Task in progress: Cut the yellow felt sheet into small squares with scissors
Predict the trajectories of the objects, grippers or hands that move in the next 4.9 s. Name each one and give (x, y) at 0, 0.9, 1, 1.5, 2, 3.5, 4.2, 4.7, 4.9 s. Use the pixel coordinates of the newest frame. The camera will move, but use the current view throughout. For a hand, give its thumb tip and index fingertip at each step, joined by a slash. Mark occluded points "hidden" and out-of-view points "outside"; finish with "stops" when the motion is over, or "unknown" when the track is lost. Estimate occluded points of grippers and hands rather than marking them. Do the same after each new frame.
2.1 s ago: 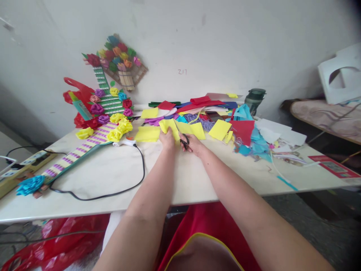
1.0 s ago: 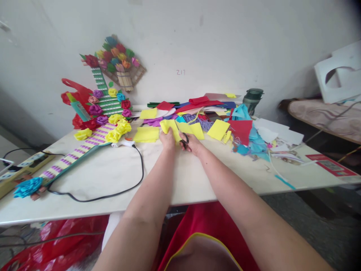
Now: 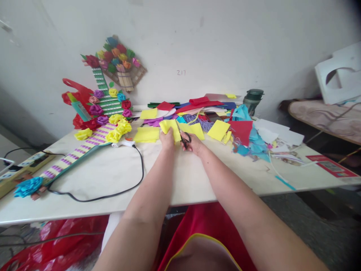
right hand: (180, 131)/(182, 140) (181, 130)/(183, 139) (180, 130)/(183, 138) (181, 130)/(183, 138) (180, 130)/(183, 138) (185, 127)/(184, 135) (183, 127)/(185, 135) (183, 127)/(185, 134) (182, 128)/(183, 132)

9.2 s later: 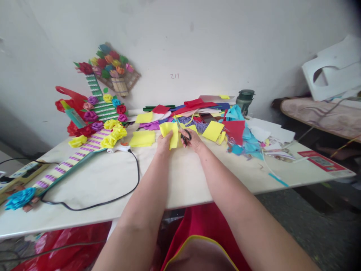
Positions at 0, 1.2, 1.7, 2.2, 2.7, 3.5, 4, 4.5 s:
black-handled scissors: (183, 135) (183, 134) (183, 133) (182, 132) (192, 135) (201, 138) stops
left hand: (174, 131)/(172, 131) (172, 130)/(172, 130) (173, 130)/(171, 130) (167, 129)/(166, 129) (165, 128)/(164, 128) (172, 129)/(172, 128) (174, 130)/(172, 130) (165, 128)/(165, 138)
right hand: (180, 128)/(180, 133) (179, 129)/(180, 132) (178, 130)/(181, 129) (182, 129)/(179, 133) (188, 137)/(194, 136) (178, 129)/(179, 139) (183, 131)/(184, 135) (185, 129)/(185, 135)

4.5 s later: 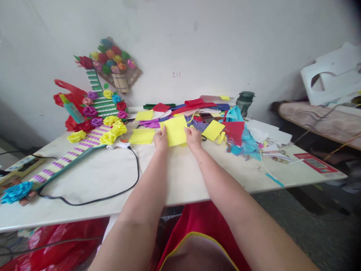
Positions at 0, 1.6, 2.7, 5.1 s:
folded yellow felt stack: (175, 131) (179, 134) (179, 134) (137, 134)
left hand: (166, 126)/(165, 136) (174, 132)/(169, 137) (174, 132)/(167, 136) (149, 124)/(143, 125)
right hand: (185, 128)/(185, 134) (185, 128)/(189, 133) (189, 128)/(190, 126) (200, 124)/(200, 122)

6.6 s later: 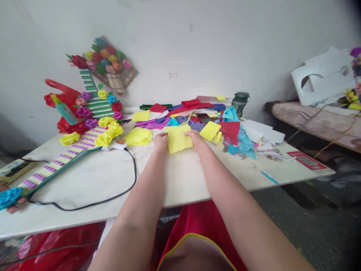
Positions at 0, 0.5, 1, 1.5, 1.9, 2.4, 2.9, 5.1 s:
black-handled scissors: hidden hidden hidden (183, 141) (186, 136) (198, 124) (213, 132) (213, 137)
long yellow felt strip: (183, 136) (183, 136) (183, 136) (183, 136) (183, 136) (183, 136) (183, 136) (179, 145)
single yellow felt piece: (178, 139) (182, 135) (174, 135) (167, 136) (167, 136) (167, 135) (165, 135) hidden
left hand: (168, 136)/(170, 134) (171, 128)/(170, 137) (163, 134)/(164, 136) (157, 132)/(159, 135) (156, 132)/(157, 135) (157, 131)/(156, 134) (155, 132)/(154, 133) (176, 135)/(174, 128)
right hand: (185, 133)/(186, 133) (184, 129)/(183, 128) (189, 127)/(186, 130) (188, 139)/(188, 134) (191, 137)/(188, 133) (202, 127)/(197, 122) (199, 134)/(199, 133) (181, 130)/(180, 127)

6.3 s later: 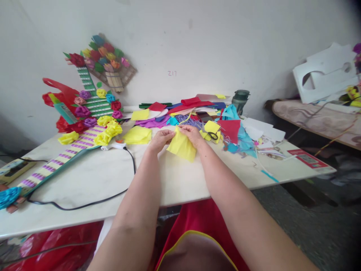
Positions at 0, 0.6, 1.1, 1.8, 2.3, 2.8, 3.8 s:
left hand: (176, 134)/(174, 138) (177, 134)/(174, 139) (177, 138)/(176, 138) (178, 136)/(175, 139) (176, 135)/(174, 138) (168, 131)/(166, 133) (167, 133)/(166, 136)
right hand: (180, 130)/(181, 132) (182, 131)/(183, 132) (182, 130)/(184, 132) (181, 131)/(183, 133) (179, 131)/(182, 129) (179, 128)/(177, 131) (179, 123)/(184, 123)

